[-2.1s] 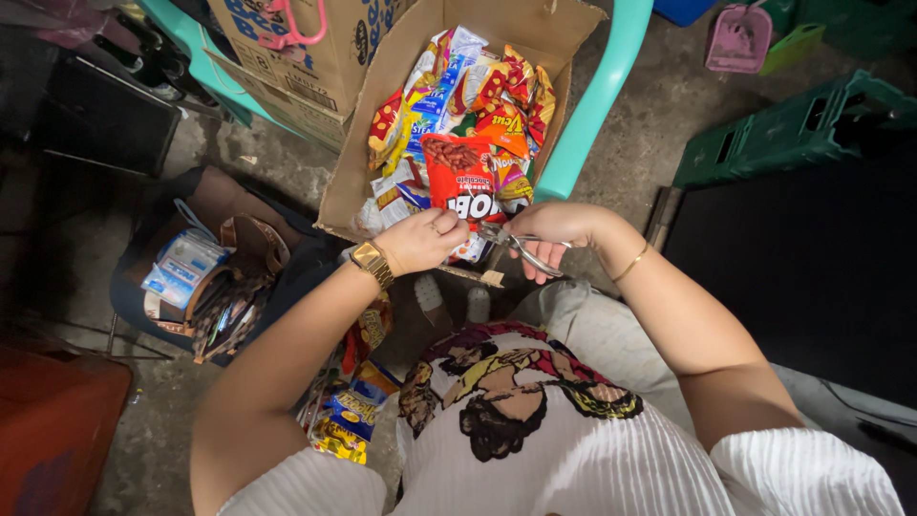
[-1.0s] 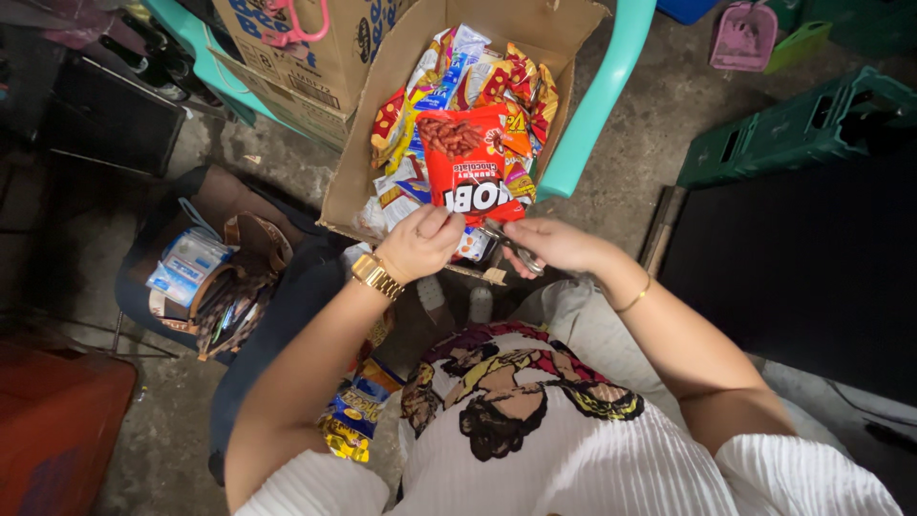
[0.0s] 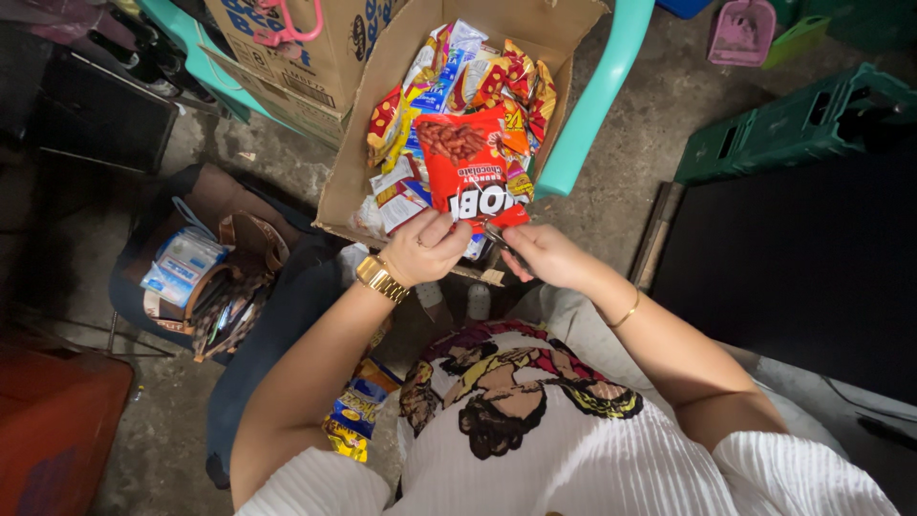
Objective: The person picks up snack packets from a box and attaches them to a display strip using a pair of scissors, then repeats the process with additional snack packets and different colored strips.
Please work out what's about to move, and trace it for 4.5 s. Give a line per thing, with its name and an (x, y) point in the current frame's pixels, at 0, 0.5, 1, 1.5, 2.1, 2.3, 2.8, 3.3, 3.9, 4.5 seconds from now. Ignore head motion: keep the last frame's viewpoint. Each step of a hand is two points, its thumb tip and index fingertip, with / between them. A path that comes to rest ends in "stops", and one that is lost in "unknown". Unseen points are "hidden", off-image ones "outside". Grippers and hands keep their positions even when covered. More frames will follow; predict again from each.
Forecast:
metal scissor-style hole punch: (500, 242) (496, 214) (476, 196) (475, 204) (500, 202) (500, 195) (436, 251) (340, 363) (326, 347) (312, 333)
red Moby snack packet: (470, 169) (482, 156) (470, 147) (467, 154) (468, 153) (454, 172) (378, 286) (319, 400) (349, 375) hidden
blue and orange Cheezy packet: hidden (464, 223) (455, 242) (474, 249) (472, 250) (469, 246) (421, 342) (373, 424) (372, 403) (350, 402)
left hand: (458, 237)/(466, 227) (437, 207)/(438, 200) (496, 213)/(480, 206) (451, 172)/(458, 199) (443, 176)/(450, 190) (418, 174)/(446, 200) (395, 313)/(387, 311) (323, 410)/(310, 404) (331, 400)/(327, 396) (309, 395)/(306, 391)
right hand: (507, 230)/(515, 267) (503, 194)/(492, 226) (485, 187)/(477, 212) (483, 200)/(484, 222) (500, 209)/(505, 190) (496, 199)/(503, 192) (416, 265)/(416, 261) (337, 385)/(330, 377) (329, 361)/(313, 347) (308, 353)/(302, 339)

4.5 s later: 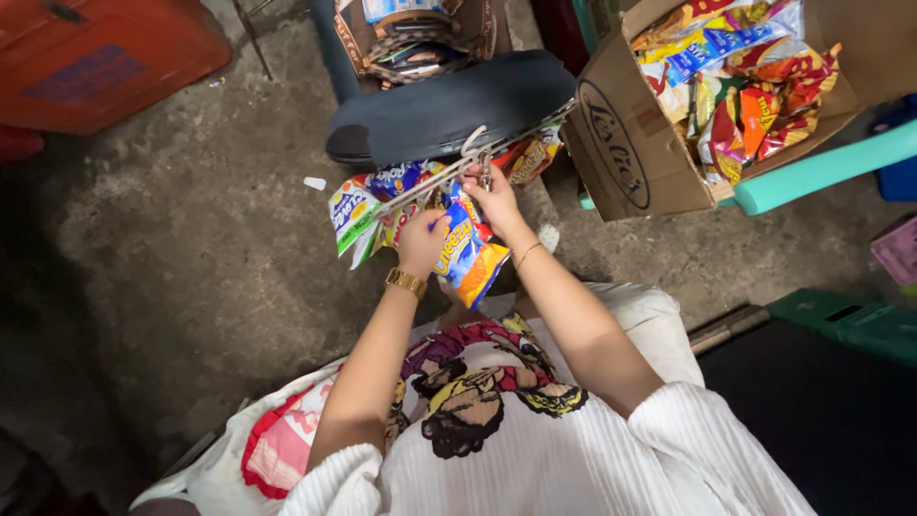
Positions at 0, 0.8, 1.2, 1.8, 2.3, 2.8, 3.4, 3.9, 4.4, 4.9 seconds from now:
metal scissor-style hole punch: (484, 175) (474, 172) (475, 174) (477, 176) (505, 201) (730, 207) (787, 179) (734, 180) (706, 171) (789, 150)
blue and orange Cheezy packet: (467, 254) (467, 248) (471, 244) (478, 245) (494, 240) (494, 228) (494, 228) (494, 228) hidden hidden
white and green Clover Chips packet: hidden hidden hidden hidden hidden hidden (699, 183) (699, 183) (720, 160) (792, 128)
left hand: (446, 218)/(442, 215) (451, 212)/(448, 209) (451, 209)/(451, 212) (456, 205)/(456, 203) (487, 208)/(486, 193) (662, 170)/(671, 151) (741, 75)/(748, 56) (675, 161)/(671, 159) (704, 171)/(717, 121) (744, 145)/(741, 125)
right hand: (465, 188)/(471, 172) (458, 177)/(458, 177) (459, 178)/(459, 182) (463, 180)/(462, 183) (511, 209)/(511, 191) (716, 219)/(704, 205) (770, 175)/(781, 171) (719, 181)/(739, 176) (693, 178)/(703, 166) (769, 147)/(774, 146)

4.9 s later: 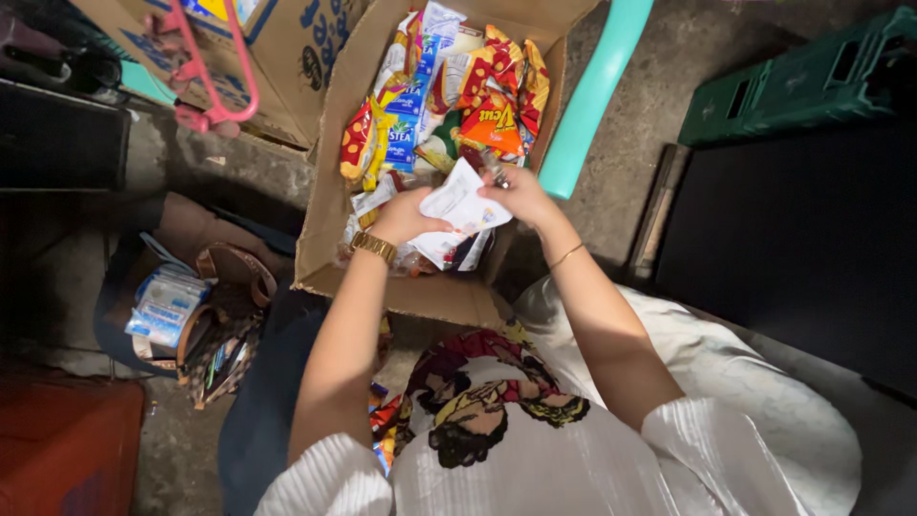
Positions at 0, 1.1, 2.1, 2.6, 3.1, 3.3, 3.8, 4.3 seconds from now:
metal scissor-style hole punch: (499, 181) (467, 219) (473, 222) (506, 218) (484, 223) (483, 193) (495, 164) (506, 135)
white and green Clover Chips packet: (464, 202) (403, 150) (447, 174) (416, 158) (417, 193) (422, 201) (430, 197) (450, 166)
orange Vcut packet: (491, 125) (491, 125) (491, 125) (491, 125) (491, 125) (511, 101) (519, 103) (518, 96)
dark red Nova packet: (489, 181) (489, 181) (489, 181) (489, 181) (489, 181) (489, 181) (477, 156) (485, 160)
left hand: (449, 230)/(440, 204) (400, 180)/(394, 169) (439, 214)/(431, 198) (427, 187)/(418, 174) (410, 197)/(398, 206) (413, 200)/(403, 211) (419, 198)/(409, 209) (436, 173)/(425, 183)
right hand: (480, 194)/(485, 186) (466, 231)/(456, 206) (484, 219)/(472, 204) (530, 210)/(493, 209) (483, 233)/(480, 225) (486, 206)/(479, 182) (479, 185)/(483, 163) (503, 143)/(508, 125)

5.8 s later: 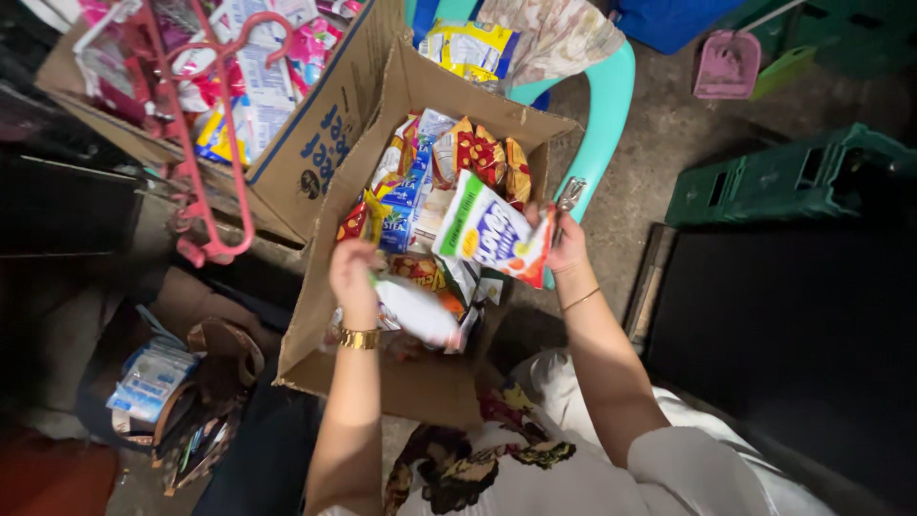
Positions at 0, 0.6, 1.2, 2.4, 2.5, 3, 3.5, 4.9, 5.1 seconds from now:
metal scissor-style hole punch: (569, 196) (489, 252) (453, 317) (414, 300) (413, 301) (418, 287) (415, 307) (411, 281) (411, 283)
white and green Clover Chips packet: (417, 311) (370, 396) (403, 369) (403, 375) (399, 374) (390, 369) (385, 379) (400, 400) (391, 395)
white and green Clover Chips packet: (494, 231) (449, 319) (373, 253) (377, 252) (371, 253) (342, 264) (360, 261) (376, 254) (379, 247)
left hand: (363, 257)/(369, 249) (406, 314)/(402, 311) (359, 282)/(360, 272) (383, 297)/(379, 282) (381, 299)/(376, 281) (373, 302)/(368, 296) (378, 305)/(375, 299) (427, 302)/(430, 306) (417, 303)/(426, 304)
right hand: (561, 211)/(542, 209) (485, 278)/(479, 276) (455, 289)/(447, 301) (425, 299)/(416, 311) (424, 298)/(418, 314) (420, 300)/(421, 305) (424, 301)/(415, 314) (417, 271)/(410, 289) (416, 271)/(407, 289)

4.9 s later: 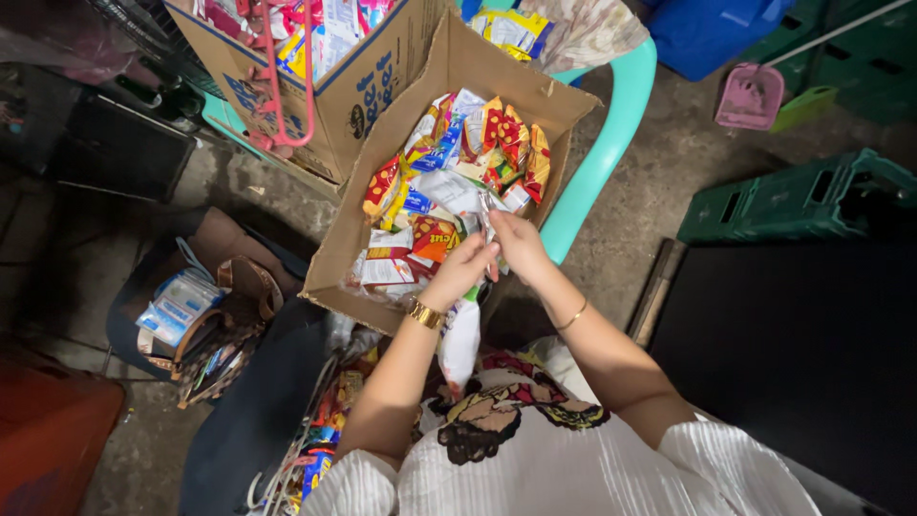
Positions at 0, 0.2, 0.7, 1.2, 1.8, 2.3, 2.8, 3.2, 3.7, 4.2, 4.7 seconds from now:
metal scissor-style hole punch: (486, 221) (485, 223) (469, 218) (505, 235) (479, 208) (402, 336) (364, 439) (358, 369) (327, 347) (316, 350) hidden
white and green Clover Chips packet: (460, 340) (455, 331) (443, 302) (460, 292) (456, 331) (406, 412) (357, 508) (382, 465) (361, 429) (342, 428) (349, 418)
white and green Clover Chips packet: (456, 191) (459, 184) (449, 192) (435, 169) (402, 228) (348, 356) (333, 447) hidden hidden hidden hidden
left hand: (495, 246)/(496, 252) (489, 243)/(495, 247) (441, 195)/(462, 220) (436, 200)/(447, 221) (408, 253)/(428, 256) (398, 376)/(390, 377) (349, 452)/(334, 444) (365, 437)/(362, 432) (329, 419)/(328, 417) (307, 414)/(303, 415) (309, 410)/(307, 411)
right hand: (495, 211)/(483, 230) (492, 211)/(480, 229) (476, 231)/(484, 237) (493, 256)/(489, 252) (456, 222)/(467, 217) (402, 354)/(395, 334) (368, 452)/(353, 437) (366, 389)/(356, 380) (325, 372)/(315, 355) (302, 369)/(303, 360) (308, 353)/(320, 362)

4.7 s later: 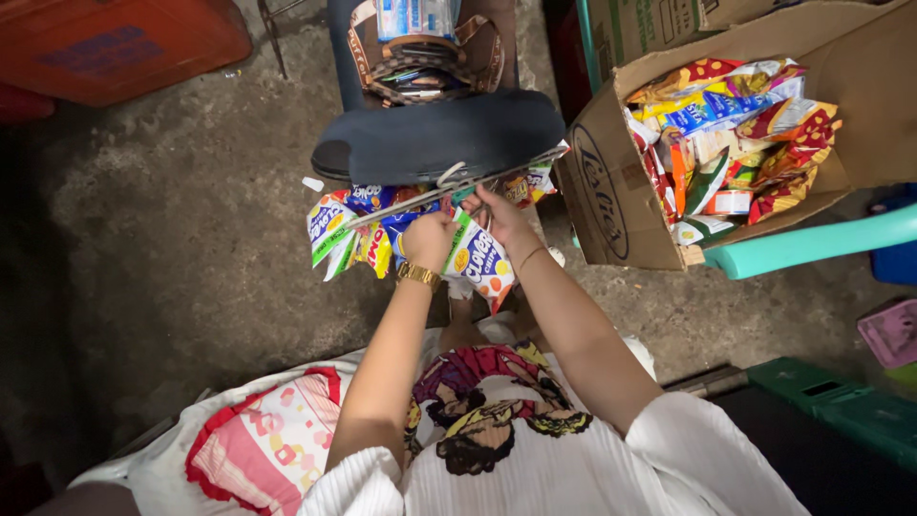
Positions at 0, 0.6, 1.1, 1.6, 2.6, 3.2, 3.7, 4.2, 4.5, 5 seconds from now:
metal scissor-style hole punch: hidden hidden hidden (676, 230) (711, 220) (731, 221) (748, 222) (657, 236) (719, 223) (773, 230)
white and green Clover Chips packet: (481, 258) (484, 256) (501, 254) (516, 244) (516, 244) (516, 244) hidden hidden hidden hidden
orange Vcut packet: (676, 172) (676, 172) (676, 172) (676, 172) (689, 189) hidden hidden hidden hidden hidden
dark red Nova packet: hidden hidden hidden hidden hidden hidden (761, 175) (770, 156) stops
white and maroon snack packet: (683, 153) (683, 153) (683, 153) (683, 153) (683, 153) (683, 153) (683, 153) (683, 153) (784, 185) (853, 185)
left hand: (457, 224)/(451, 223) (460, 223)/(455, 220) (474, 214)/(465, 213) (643, 208)/(641, 198) (706, 163)/(709, 154) (660, 141)/(661, 132) (647, 147)/(646, 136) (642, 153)/(643, 138) (635, 153)/(633, 137) (635, 153)/(631, 138)
right hand: (479, 183)/(482, 198) (486, 186)/(479, 189) (499, 200)/(498, 192) (654, 219)/(652, 204) (704, 223)/(716, 223) (698, 213)/(721, 211) (727, 208)/(733, 208) (665, 194)/(653, 195) (718, 219)/(711, 217) (757, 222)/(753, 218)

